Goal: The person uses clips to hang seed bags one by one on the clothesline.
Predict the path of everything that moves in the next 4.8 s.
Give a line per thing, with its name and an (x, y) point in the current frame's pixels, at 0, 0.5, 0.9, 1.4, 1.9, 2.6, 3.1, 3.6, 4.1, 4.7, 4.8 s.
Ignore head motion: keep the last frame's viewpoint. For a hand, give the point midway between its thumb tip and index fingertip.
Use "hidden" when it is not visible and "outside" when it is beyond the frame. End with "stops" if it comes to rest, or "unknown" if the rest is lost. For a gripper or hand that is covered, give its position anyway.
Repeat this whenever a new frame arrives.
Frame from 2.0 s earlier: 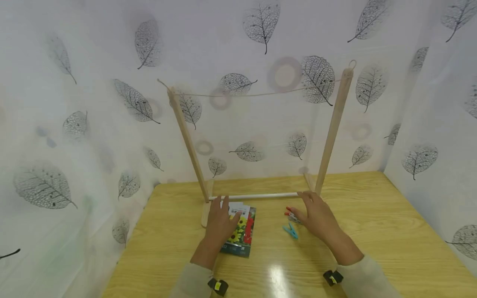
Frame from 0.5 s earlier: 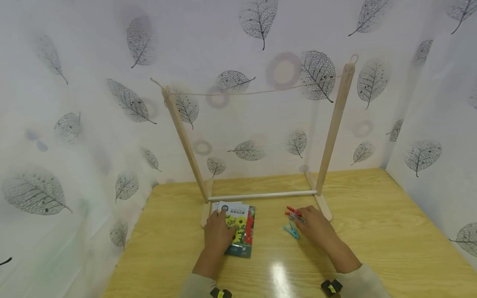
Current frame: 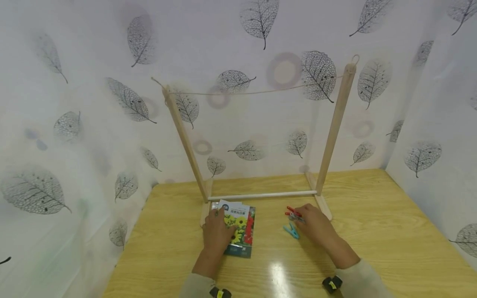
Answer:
left hand: (229, 218) (225, 217) (223, 216) (222, 217) (222, 219) (223, 217) (221, 215) (219, 212) (219, 211) stops

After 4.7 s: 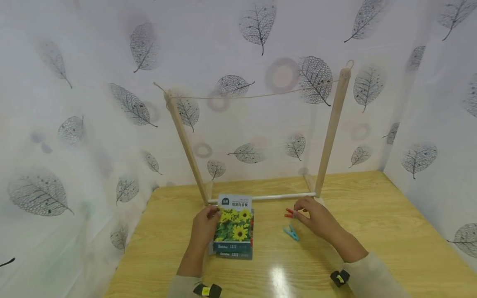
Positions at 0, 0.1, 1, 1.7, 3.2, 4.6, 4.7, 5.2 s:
yellow sunflower seed packet: (233, 223) (233, 223) (232, 217) (232, 212) (230, 202) (228, 196) stops
gray clothes clip: (295, 214) (295, 214) (296, 209) (294, 204) (292, 185) (285, 174) (286, 173) (283, 168)
left hand: (219, 211) (219, 210) (218, 206) (216, 200) (215, 193) (211, 186) stops
right hand: (294, 214) (295, 214) (294, 207) (291, 204) (290, 186) (285, 175) (285, 173) (283, 168)

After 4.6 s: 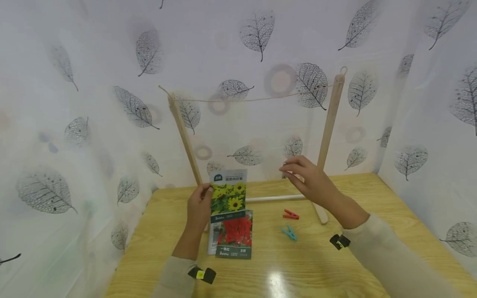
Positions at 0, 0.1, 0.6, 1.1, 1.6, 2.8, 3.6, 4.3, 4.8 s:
yellow sunflower seed packet: (228, 196) (228, 196) (227, 193) (226, 192) (223, 190) (222, 181) (218, 175) (215, 171) (212, 169)
gray clothes clip: (284, 174) (284, 173) (282, 167) (277, 161) (272, 157) (268, 148) (260, 137) (246, 128) (233, 118)
left hand: (211, 187) (211, 187) (209, 185) (208, 182) (205, 181) (203, 172) (199, 167) (195, 162) (192, 159)
right hand: (284, 174) (284, 173) (282, 168) (279, 164) (273, 159) (267, 146) (259, 133) (245, 124) (233, 116)

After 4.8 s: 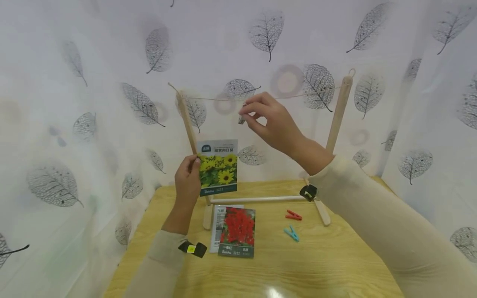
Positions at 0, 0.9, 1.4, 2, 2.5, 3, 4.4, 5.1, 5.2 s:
yellow sunflower seed packet: (218, 167) (218, 160) (214, 157) (212, 153) (211, 150) (211, 148) (211, 141) stops
gray clothes clip: (242, 118) (231, 103) (225, 95) (219, 88) (213, 92) (211, 94) (205, 101) stops
left hand: (198, 157) (198, 153) (195, 150) (193, 146) (193, 144) (192, 140) (192, 132) (191, 128) (191, 128)
right hand: (242, 115) (229, 97) (223, 87) (217, 80) (211, 85) (208, 86) (202, 92) stops

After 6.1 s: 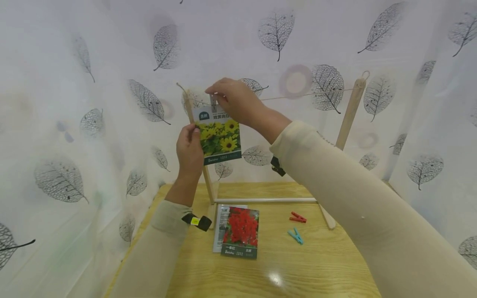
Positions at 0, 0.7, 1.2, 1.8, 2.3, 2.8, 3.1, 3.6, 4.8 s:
left hand: (198, 125) (196, 129) (193, 133) (196, 135) (199, 137) (203, 138) (204, 141) (208, 145) (216, 158)
right hand: (209, 94) (211, 94) (221, 94) (228, 101) (233, 108) (237, 118) (242, 122) (246, 132) (263, 148)

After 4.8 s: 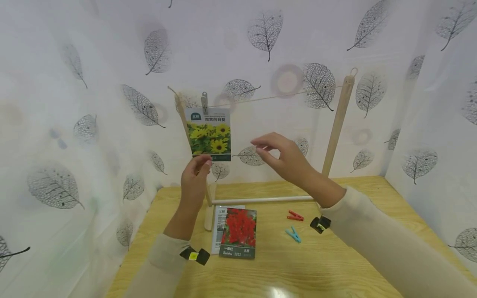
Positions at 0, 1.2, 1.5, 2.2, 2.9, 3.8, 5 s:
left hand: (210, 159) (218, 173) (218, 175) (220, 181) (224, 187) (226, 199) (228, 214)
right hand: (254, 147) (272, 165) (274, 169) (277, 178) (280, 189) (281, 207) (286, 224)

